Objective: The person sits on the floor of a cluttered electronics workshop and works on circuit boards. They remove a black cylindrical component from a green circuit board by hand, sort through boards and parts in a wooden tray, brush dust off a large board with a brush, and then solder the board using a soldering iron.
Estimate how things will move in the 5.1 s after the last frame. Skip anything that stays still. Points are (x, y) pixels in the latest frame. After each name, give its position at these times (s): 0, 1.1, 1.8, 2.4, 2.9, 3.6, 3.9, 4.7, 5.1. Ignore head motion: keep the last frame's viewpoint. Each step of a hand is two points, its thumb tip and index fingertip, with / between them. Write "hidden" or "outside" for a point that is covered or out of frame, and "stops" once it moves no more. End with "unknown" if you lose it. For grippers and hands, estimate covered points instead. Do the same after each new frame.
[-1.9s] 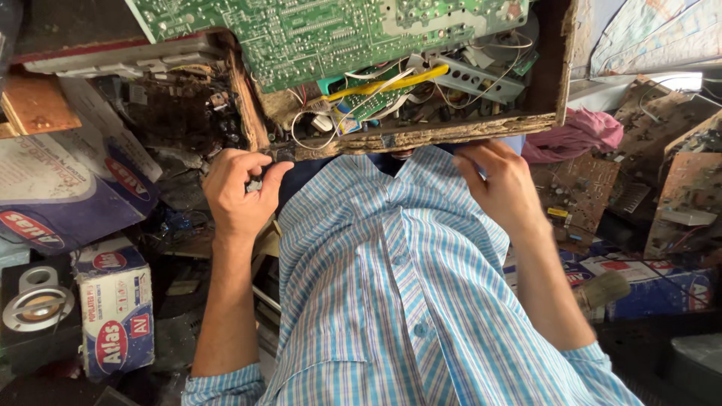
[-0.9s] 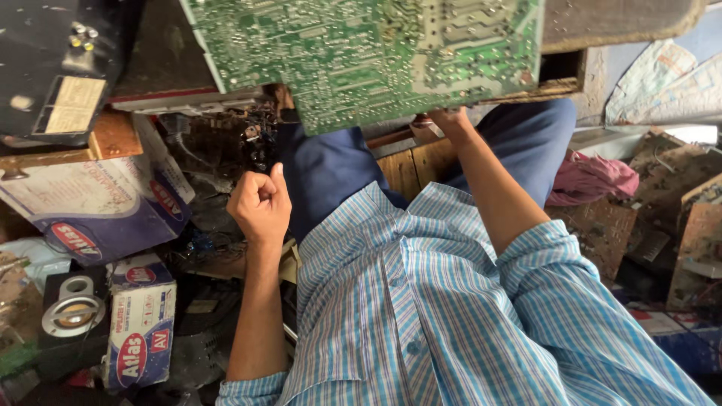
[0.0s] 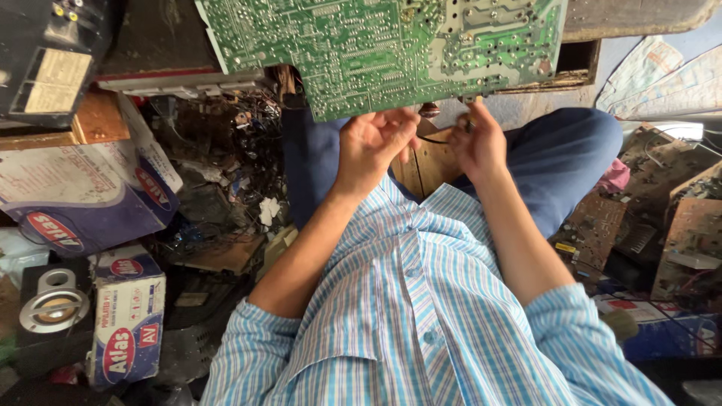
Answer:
yellow-handled soldering iron: hidden hidden outside (705, 55) outside (714, 81) (707, 80) (699, 82) (695, 82)
left hand: (409, 127)/(409, 114) (410, 100)/(413, 95) (389, 107)/(381, 119) (368, 102)/(371, 105) (380, 105)/(378, 113) (390, 108)/(390, 111) (389, 109)/(389, 112) (448, 116)/(448, 91) (430, 84)/outside
right hand: (476, 93)/(464, 92) outside outside outside outside outside outside outside outside

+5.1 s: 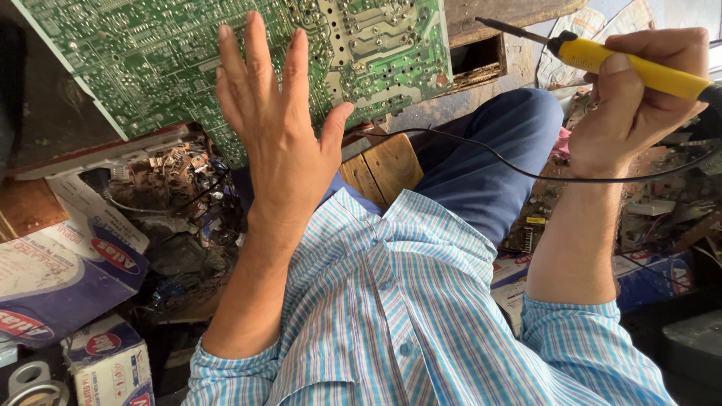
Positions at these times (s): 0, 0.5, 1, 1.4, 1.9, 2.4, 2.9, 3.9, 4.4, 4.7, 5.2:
yellow-handled soldering iron: (592, 56) (590, 46) (584, 49) (592, 40) (586, 35) (576, 22) (586, 29) (531, 84) (510, 73) (507, 70) (502, 79)
right hand: (622, 54)/(621, 52) (622, 48)/(622, 44) (617, 52)/(615, 50) (627, 43)/(620, 43) (620, 35)/(614, 36) (607, 25)/(602, 27) (618, 33)/(616, 30) (579, 92)/(557, 90) (556, 81)/(537, 72) (553, 76)/(534, 69) (547, 89)/(528, 81)

